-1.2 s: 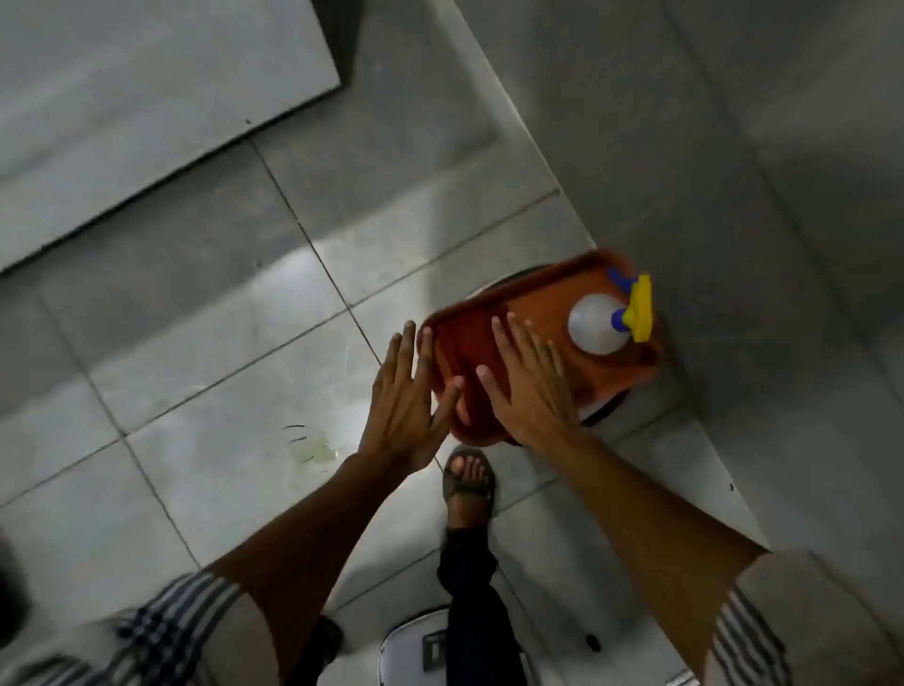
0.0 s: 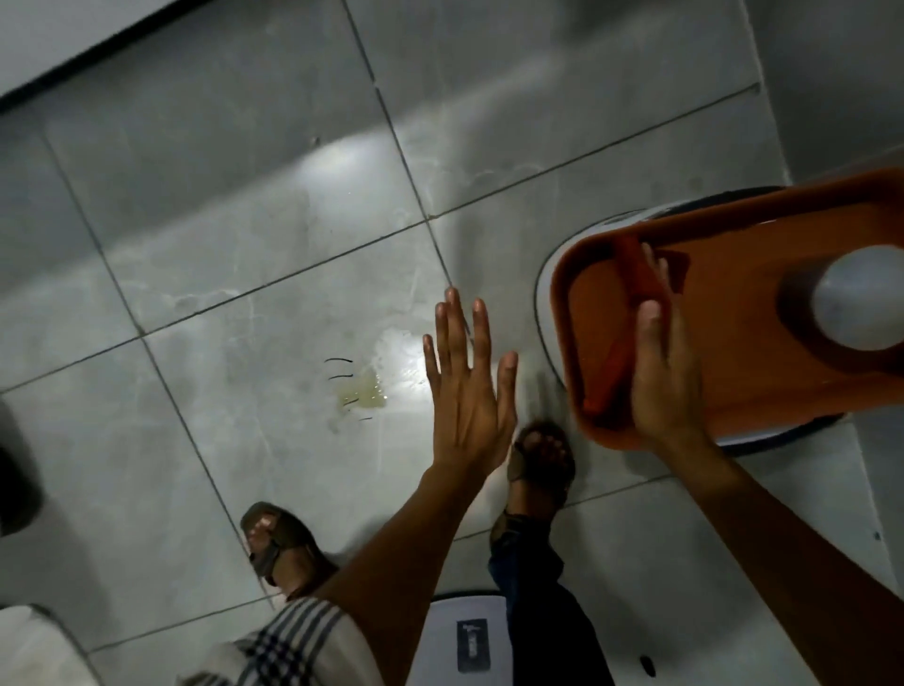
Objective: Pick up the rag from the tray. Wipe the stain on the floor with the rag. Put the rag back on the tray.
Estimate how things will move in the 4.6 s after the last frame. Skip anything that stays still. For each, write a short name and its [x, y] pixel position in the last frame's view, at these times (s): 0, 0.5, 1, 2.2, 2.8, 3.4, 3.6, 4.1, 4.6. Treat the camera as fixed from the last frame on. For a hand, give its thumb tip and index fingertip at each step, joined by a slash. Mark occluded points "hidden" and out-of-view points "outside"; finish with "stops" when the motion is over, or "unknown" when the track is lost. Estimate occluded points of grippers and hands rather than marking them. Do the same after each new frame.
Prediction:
red rag: [631, 325] [380, 398] [369, 382] [396, 407] [387, 431] [361, 419] [395, 436] [386, 491] [718, 306]
left hand: [501, 352]/[470, 302] [305, 457]/[271, 420] [287, 421]/[263, 392] [281, 418]/[262, 387] [277, 416]/[261, 387] [272, 432]/[252, 406] [274, 440]/[249, 417] [296, 450]/[267, 409] [598, 347]/[559, 279]
right hand: [650, 297]/[655, 257] [382, 377]/[379, 340] [342, 385]/[348, 348] [374, 407]/[385, 372] [365, 436]/[368, 402] [339, 430]/[332, 398] [380, 445]/[369, 425] [387, 458]/[364, 453] [726, 314]/[720, 259]

